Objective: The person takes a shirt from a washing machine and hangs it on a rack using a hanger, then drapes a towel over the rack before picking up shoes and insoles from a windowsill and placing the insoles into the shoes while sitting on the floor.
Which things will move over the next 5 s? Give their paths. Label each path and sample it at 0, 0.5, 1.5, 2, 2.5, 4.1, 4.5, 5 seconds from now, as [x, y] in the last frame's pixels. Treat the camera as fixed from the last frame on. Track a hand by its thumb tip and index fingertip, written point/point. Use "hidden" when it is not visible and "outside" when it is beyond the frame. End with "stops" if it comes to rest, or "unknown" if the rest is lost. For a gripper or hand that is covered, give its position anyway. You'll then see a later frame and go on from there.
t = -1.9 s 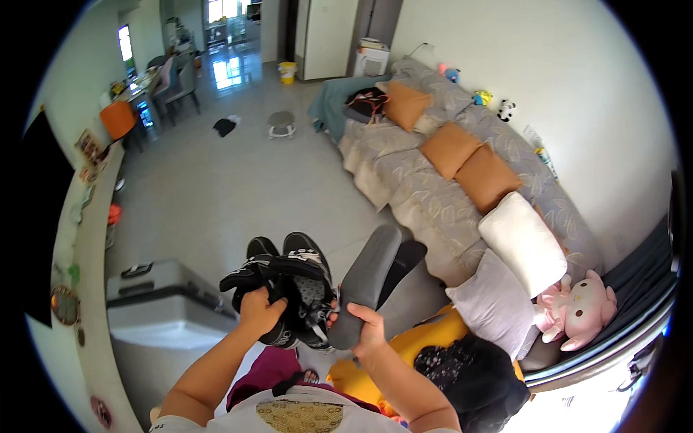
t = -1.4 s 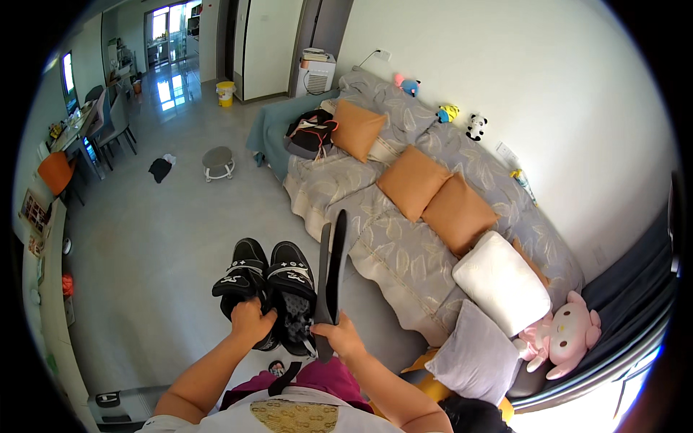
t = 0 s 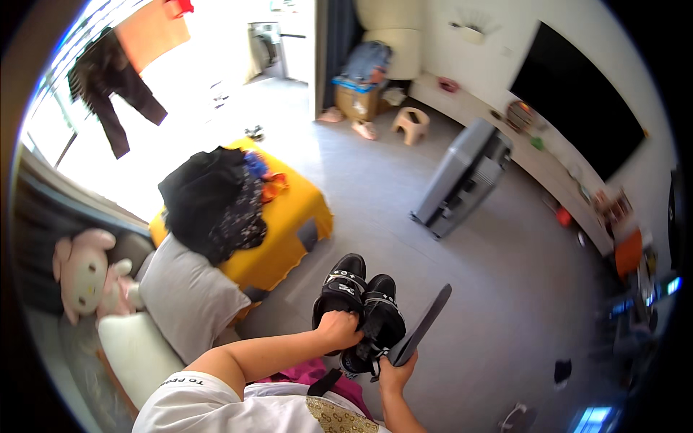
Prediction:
black sneaker with white logo (left shoe): [341, 298] [297, 277] [229, 239] [225, 238] [285, 190] [596, 278] [594, 295] [568, 364]
black sneaker with white logo (right shoe): [375, 322] [327, 285] [253, 220] [248, 215] [323, 187] [601, 297] [601, 299] [579, 353]
black insole with gray underside: [422, 325] [371, 251] [223, 226] [216, 226] [290, 189] [610, 317] [616, 314] [607, 339]
black insole with gray underside: [427, 324] [397, 245] [224, 231] [253, 214] [289, 194] [611, 314] [619, 311] [605, 337]
black-and-white shoelaces: [380, 359] [316, 297] [261, 195] [258, 185] [346, 172] [615, 308] [616, 302] [604, 347]
right hand: [383, 356]/[410, 343] [333, 300]/[346, 261] [251, 229]/[248, 217] [247, 216]/[243, 213] [329, 205]/[326, 190] [606, 312]/[608, 308] [613, 314]/[612, 311] [607, 347]/[603, 343]

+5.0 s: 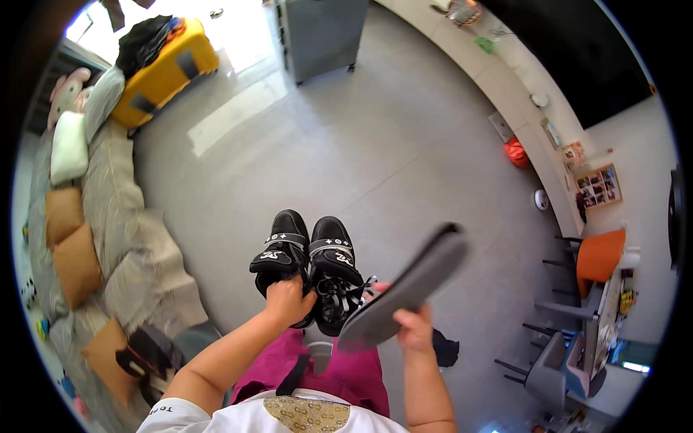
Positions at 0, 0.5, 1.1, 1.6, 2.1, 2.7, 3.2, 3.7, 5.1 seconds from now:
black sneaker with white logo (left shoe): [283, 260] [296, 296] [296, 258] [313, 260] [318, 279] stops
black sneaker with white logo (right shoe): [335, 273] [333, 290] [337, 280] [327, 296] [330, 318] stops
black insole with gray underside: [404, 291] [342, 330] [328, 299] [347, 301] [338, 320] [409, 423] [373, 370] [372, 351] [327, 334]
black insole with gray underside: [401, 278] [346, 289] [316, 294] [340, 292] [329, 308] [350, 341] [364, 362] [361, 346] hidden
black-and-white shoelaces: [361, 291] [363, 316] hidden hidden [309, 339] [358, 405] [350, 371] [343, 369] [343, 369]
left hand: [313, 293]/[299, 287] [323, 328]/[319, 321] [319, 301]/[315, 295] [323, 295]/[320, 292] [337, 307]/[328, 294] [343, 341]/[353, 341] [361, 371]/[364, 368] [354, 362]/[355, 348] [323, 340]/[327, 336]
right hand: [394, 315]/[386, 292] [335, 326]/[329, 321] [327, 301]/[322, 298] [349, 299]/[348, 294] [345, 313]/[341, 310] [414, 415]/[405, 413] [375, 370]/[369, 362] [372, 359]/[374, 347] [342, 330]/[333, 326]

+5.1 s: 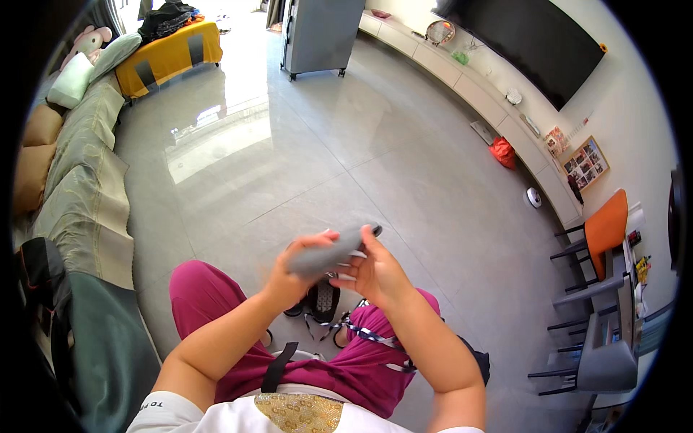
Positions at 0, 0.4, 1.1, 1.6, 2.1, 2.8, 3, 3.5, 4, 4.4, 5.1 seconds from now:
black sneaker with white logo (left shoe): [295, 304] [295, 304] [295, 304] [295, 304] [295, 304] [295, 304] [295, 304] [295, 304] [304, 301] [306, 306] [308, 307]
black insole with gray underside: [330, 251] [327, 244] [298, 263] [276, 273] [262, 273] [266, 263] [270, 268] [269, 289] [271, 289] stops
black insole with gray underside: hidden [343, 244] [341, 270] [343, 289] [302, 323] [307, 325] [298, 318] [296, 314] [296, 306] [290, 306] [294, 315]
left hand: [321, 266]/[331, 248] [300, 263]/[312, 245] [295, 262]/[299, 262] [272, 272]/[277, 275] [257, 267]/[252, 252] [266, 265]/[270, 261] [271, 273]/[273, 268] [279, 287]/[272, 287] [282, 287]/[274, 288] stops
right hand: [363, 232]/[342, 243] [332, 233]/[327, 230] [355, 262]/[347, 267] [348, 279]/[346, 293] [308, 311]/[312, 319] [316, 329]/[312, 325] [306, 316]/[304, 313] [297, 309]/[317, 307] [294, 311]/[300, 314] [289, 295]/[292, 301] [281, 301]/[297, 298]

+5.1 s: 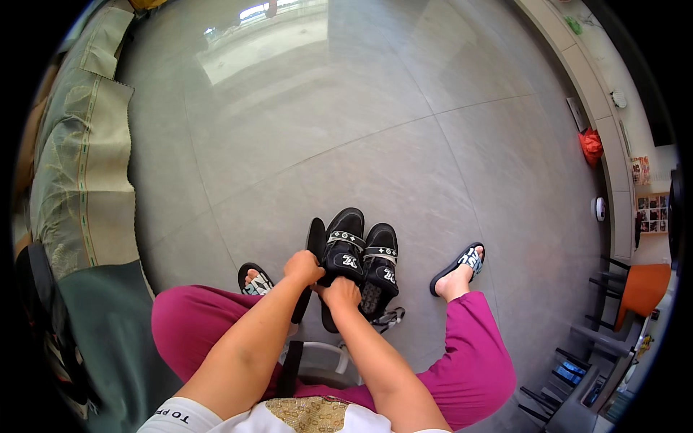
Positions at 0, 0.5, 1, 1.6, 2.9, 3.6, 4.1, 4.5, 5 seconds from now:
black insole with gray underside: [311, 266] [312, 268] [311, 268] [311, 269] [311, 270] [311, 270] [306, 262] [324, 209] hidden
black insole with gray underside: [330, 307] [325, 303] [325, 291] [327, 290] hidden [329, 296] [357, 315] [343, 280] [315, 264]
left hand: [321, 273]/[316, 267] [319, 273]/[316, 267] [315, 273]/[314, 268] [315, 273]/[313, 268] [318, 274]/[314, 269] [314, 272]/[313, 268] [322, 249]/[311, 256] [326, 215]/[340, 228] [315, 225]/[321, 238]
right hand: [317, 290]/[337, 282] [334, 283]/[337, 279] [330, 260]/[338, 256] [333, 267]/[341, 264] [325, 274]/[331, 259] [330, 262]/[343, 257] [353, 298]/[351, 293] [354, 283]/[346, 271] [323, 268]/[325, 257]

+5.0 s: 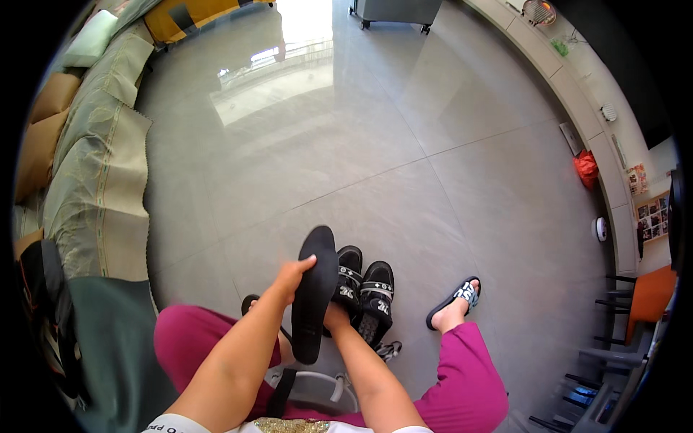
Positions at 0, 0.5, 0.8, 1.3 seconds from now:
black insole with gray underside: [313, 294] [319, 308] [320, 307] [329, 306]
left hand: [314, 259]/[320, 271] [323, 272]/[329, 286] [317, 268]/[326, 280] [314, 266]/[324, 274]
right hand: [324, 304]/[326, 293] [320, 294]/[322, 289] [321, 309]/[323, 304] [379, 331]/[379, 336]

